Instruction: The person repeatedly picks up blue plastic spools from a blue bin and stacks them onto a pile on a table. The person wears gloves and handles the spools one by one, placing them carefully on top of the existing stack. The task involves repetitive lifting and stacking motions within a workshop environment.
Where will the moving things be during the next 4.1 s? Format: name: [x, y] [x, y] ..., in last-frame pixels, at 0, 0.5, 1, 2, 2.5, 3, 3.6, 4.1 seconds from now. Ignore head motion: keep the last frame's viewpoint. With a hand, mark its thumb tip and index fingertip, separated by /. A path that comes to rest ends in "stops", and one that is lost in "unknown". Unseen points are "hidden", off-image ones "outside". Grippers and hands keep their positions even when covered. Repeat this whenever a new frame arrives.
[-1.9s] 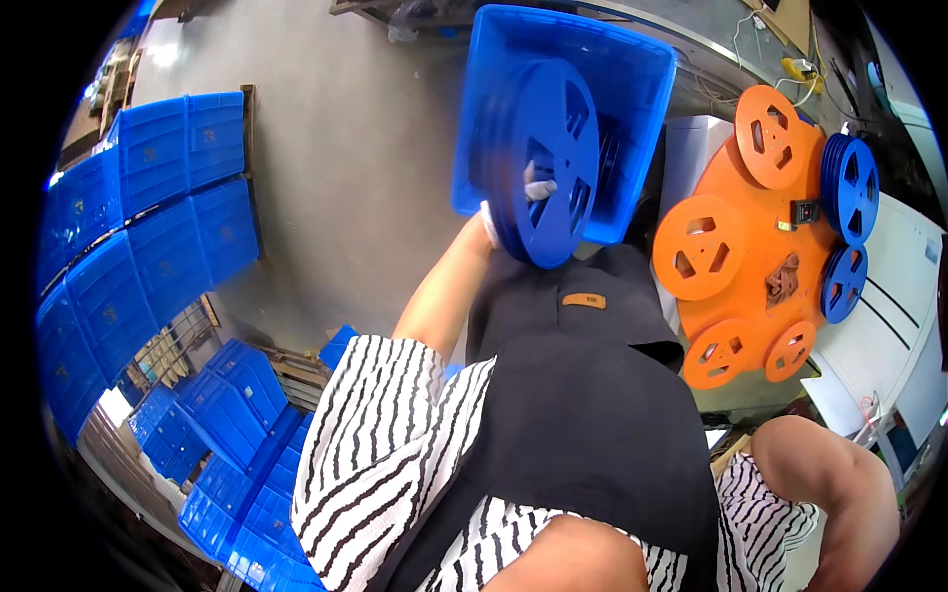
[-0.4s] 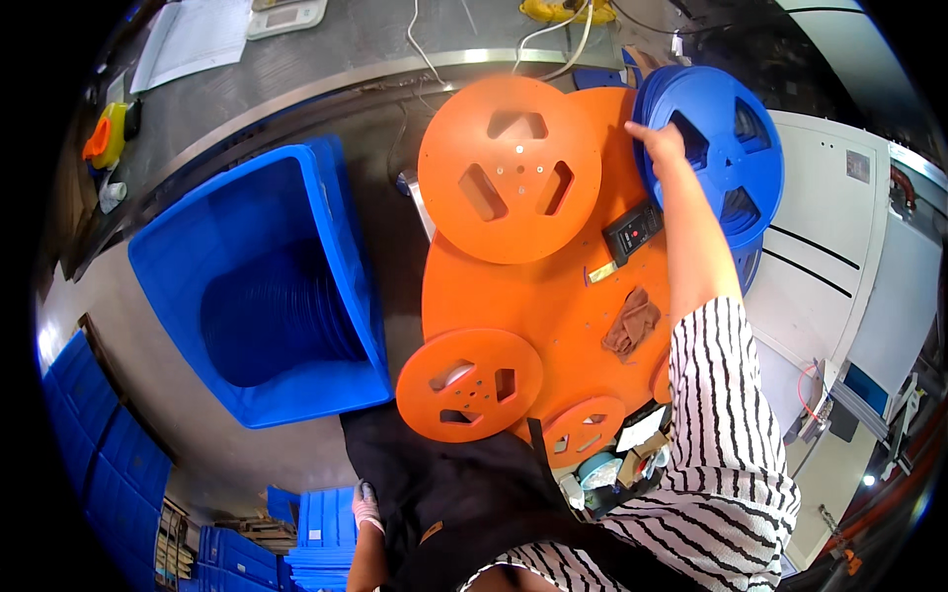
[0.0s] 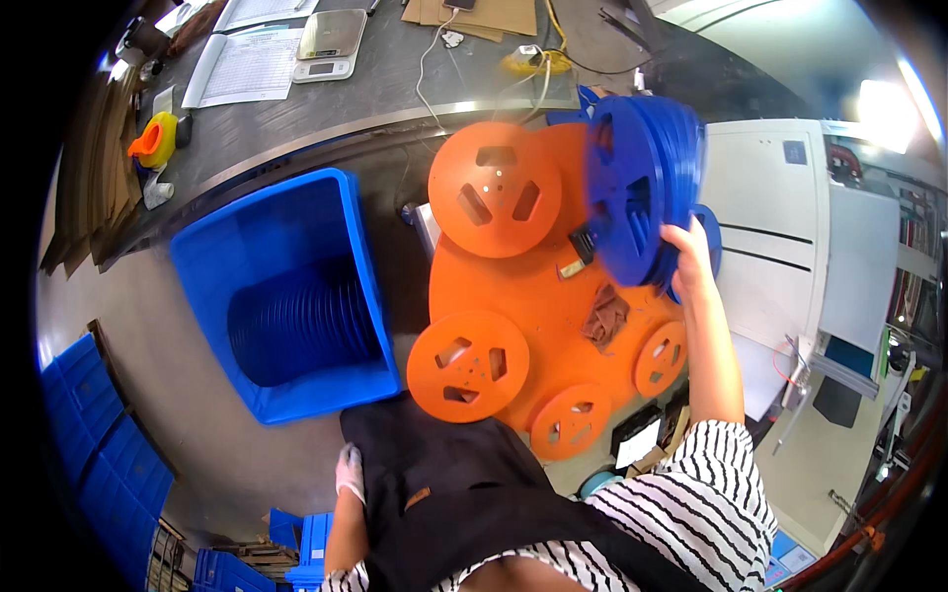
stack of blue spools: [644, 192] [394, 410] [368, 431] [391, 427] [383, 440] [377, 455] [433, 455] [449, 429]
blue plastic spool: hidden hidden hidden [187, 493] [161, 519] [189, 486] [297, 385] [331, 339]
left hand: [354, 446]/[351, 441] [356, 472]/[298, 419] [240, 427]/[220, 399] [185, 512]/[209, 488] [173, 542]/[165, 507] [205, 509]/[219, 467] [290, 396]/[316, 390] [335, 342]/[355, 347]
right hand: [662, 228]/[656, 212] [543, 526]/[504, 507] outside/[454, 559] outside/[456, 559] outside outside [511, 552]/[477, 530] [523, 501]/[496, 491]

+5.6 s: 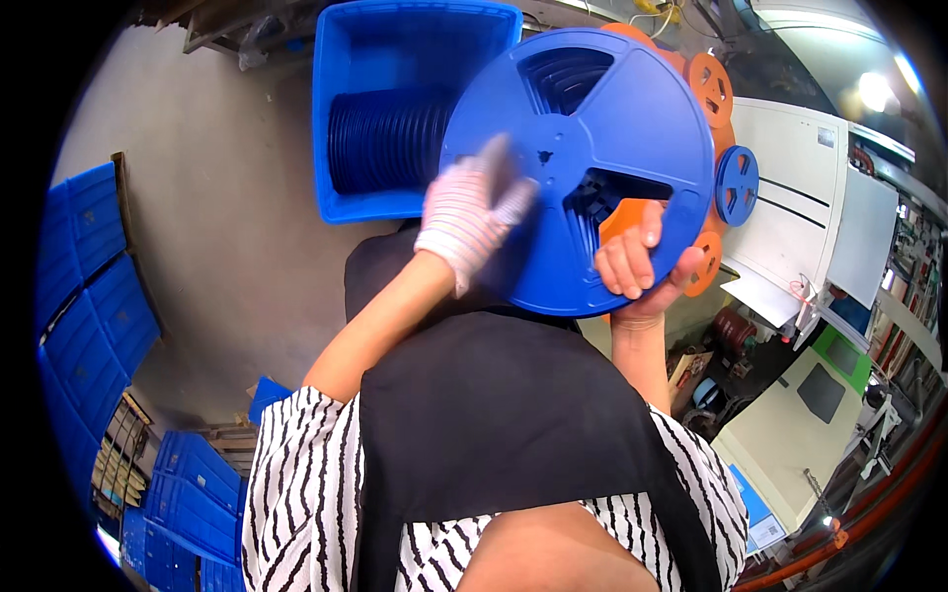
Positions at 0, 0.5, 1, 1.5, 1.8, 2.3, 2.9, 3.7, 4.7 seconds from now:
stack of blue spools: [575, 170] [569, 203] [626, 179] [650, 183] [659, 189] [636, 208] [647, 168] [628, 187] [624, 196]
blue plastic spool: hidden [359, 170] [286, 180] [271, 184] [319, 172] [411, 154] [462, 138] hidden hidden
left hand: [526, 190]/[491, 137] [337, 202]/[398, 162] [253, 242]/[331, 163] [258, 223]/[313, 142] [310, 194]/[361, 154] [400, 166]/[427, 159] [467, 146]/[473, 140] [561, 176]/[568, 139] [359, 179]/[451, 138]
right hand: [707, 255]/[653, 242] [673, 225]/[623, 207] [750, 301]/[723, 283] [763, 320]/[740, 307] [767, 315]/[740, 292] [725, 268]/[687, 255] [729, 213]/[693, 212] [745, 250]/[709, 247] [698, 228]/[660, 206]

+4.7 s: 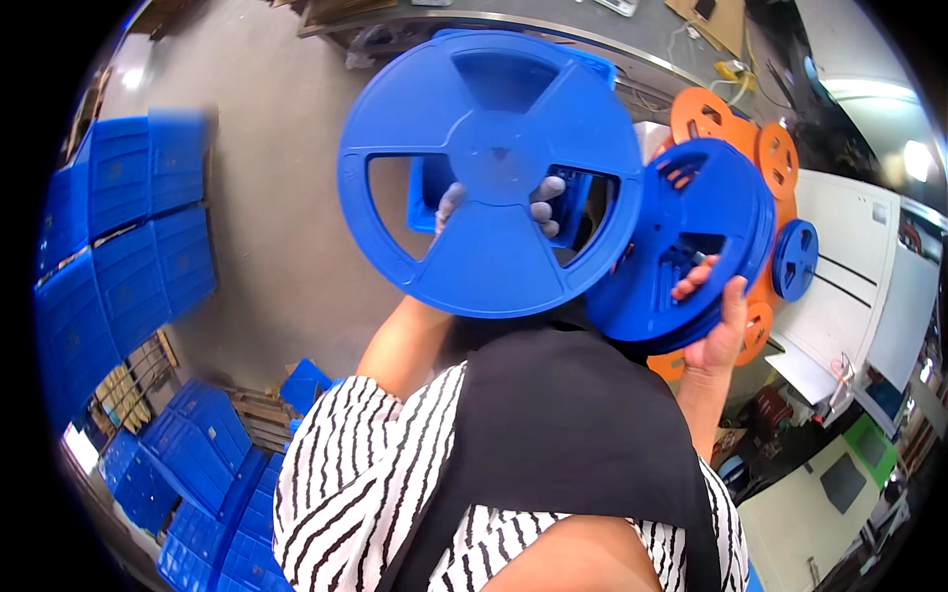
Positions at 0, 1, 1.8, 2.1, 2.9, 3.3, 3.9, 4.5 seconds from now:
stack of blue spools: [681, 244] [743, 233] [733, 264] [741, 264] [700, 209] [673, 212] [685, 184] [725, 234]
blue plastic spool: [492, 170] [455, 134] [562, 171] [542, 175] hidden hidden hidden hidden
blue plastic spool: hidden hidden hidden hidden hidden hidden [616, 172] [546, 140]
left hand: [466, 186]/[545, 169] [409, 176]/[487, 121] [570, 184]/[572, 177] [552, 184]/[550, 182] [720, 245]/[734, 193] [631, 211]/[646, 167] [610, 191]/[606, 159] [511, 146]/[598, 152]
right hand: [741, 278]/[711, 257] [818, 363]/[815, 329] [809, 355]/[791, 316] [815, 346]/[795, 312] [806, 296]/[772, 254] [787, 281]/[747, 238] [720, 251]/[681, 204] [806, 300]/[782, 257]

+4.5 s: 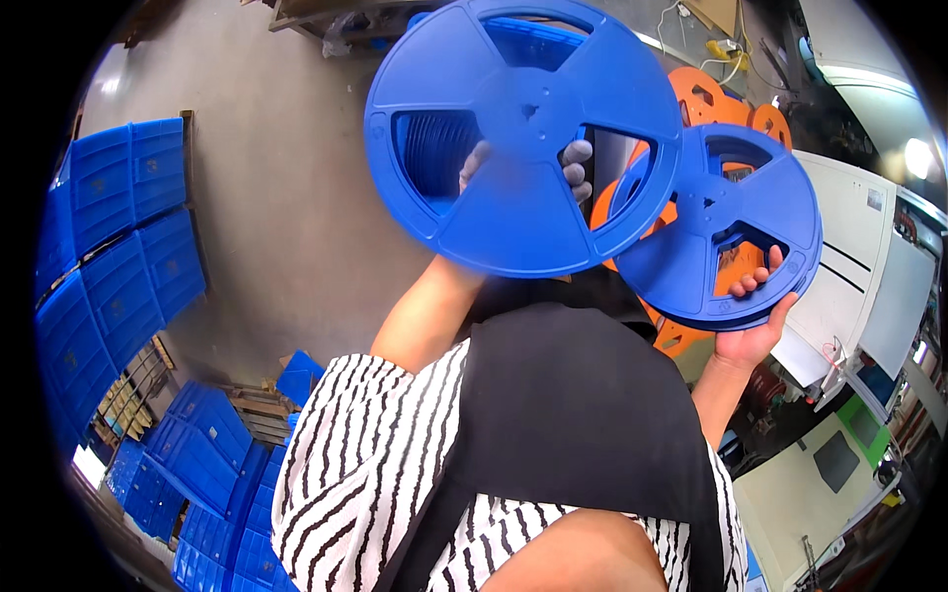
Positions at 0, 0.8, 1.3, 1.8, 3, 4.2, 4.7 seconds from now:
stack of blue spools: [715, 225] [733, 258] [739, 243] [694, 207] hidden hidden hidden
blue plastic spool: [524, 133] [534, 152] [536, 162] hidden hidden hidden hidden
blue plastic spool: hidden hidden hidden hidden [710, 236] [648, 230] [648, 230]
left hand: [487, 141]/[581, 144] [534, 155]/[562, 161] [520, 154]/[517, 172] [699, 220]/[714, 168] [495, 143]/[562, 141] [529, 143]/[545, 157] [527, 143]/[539, 157]
right hand: [798, 297]/[774, 251] [797, 327]/[778, 291] [805, 313]/[781, 276] [791, 297]/[772, 280] [683, 243]/[678, 245] [484, 185]/[511, 168] [501, 192]/[510, 178]

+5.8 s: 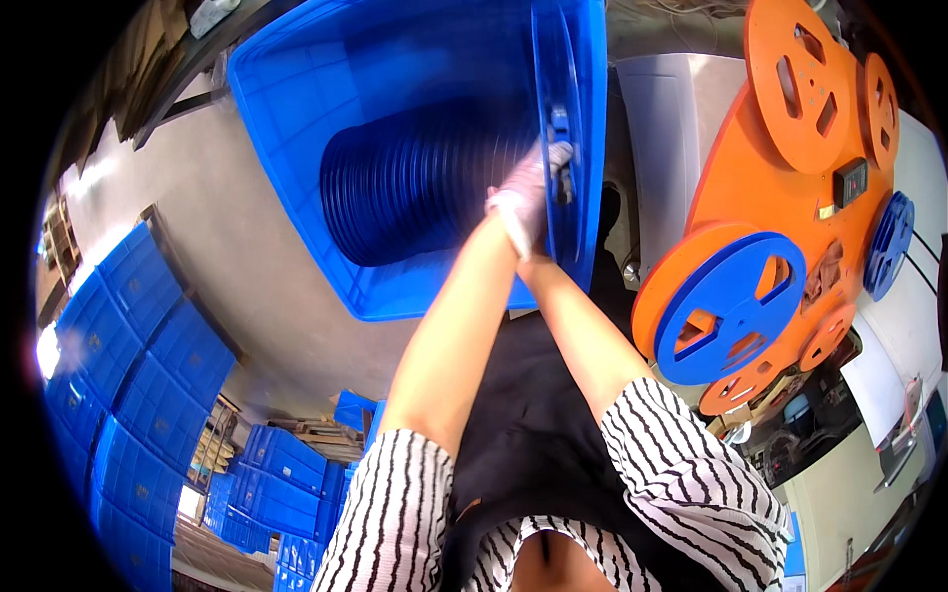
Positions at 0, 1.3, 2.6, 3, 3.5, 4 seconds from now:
blue plastic bin: [430, 155] [430, 155] [436, 202] [401, 190] [436, 119] [434, 137]
left hand: [562, 149]/[564, 163] [387, 184]/[360, 176] [337, 274]/[324, 262] [306, 272]/[298, 260] [315, 165]/[301, 170] [313, 168]/[292, 176]
right hand: [488, 204]/[513, 173] [441, 78]/[467, 67] [623, 207]/[635, 187] [630, 190]/[641, 174] [605, 87]/[629, 82] [535, 121]/[557, 81]

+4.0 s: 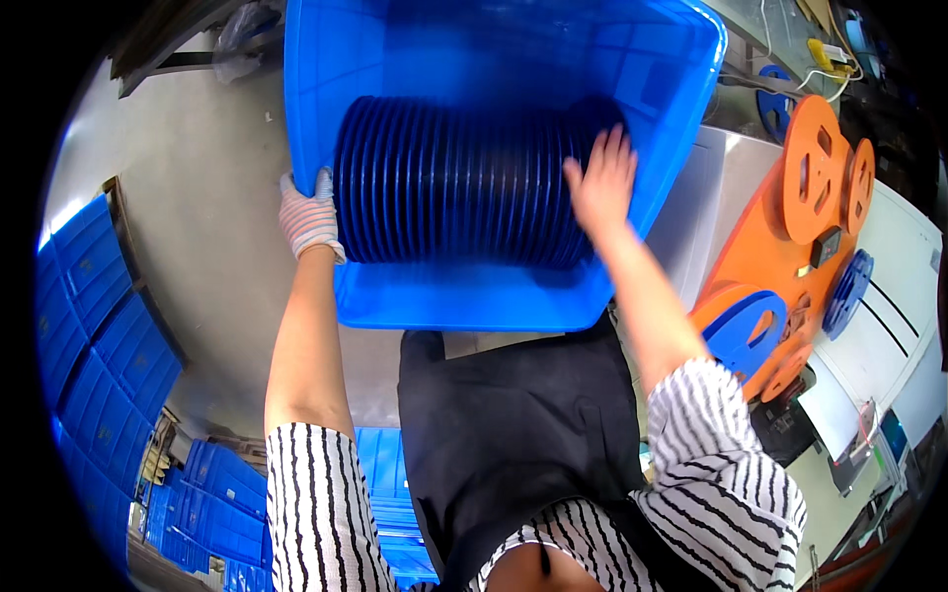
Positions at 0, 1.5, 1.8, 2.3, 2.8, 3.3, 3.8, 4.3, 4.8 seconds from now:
blue plastic spool: [741, 337] [789, 405] [728, 436] [773, 429] [623, 570] [436, 441] [400, 432] [410, 408] [417, 383]
left hand: [324, 167]/[292, 173] [754, 501]/[832, 488] [721, 520]/[796, 452] outside outside [361, 560]/[545, 505] [403, 463]/[452, 427] [410, 448]/[467, 408] [424, 426]/[480, 386]
right hand: [574, 163]/[606, 130] [842, 470]/[826, 486] [814, 495]/[801, 520] [833, 511]/[811, 514] [808, 568]/[829, 496] [760, 366]/[748, 335] [586, 191]/[593, 179] [582, 184]/[585, 176] [575, 195]/[580, 185]

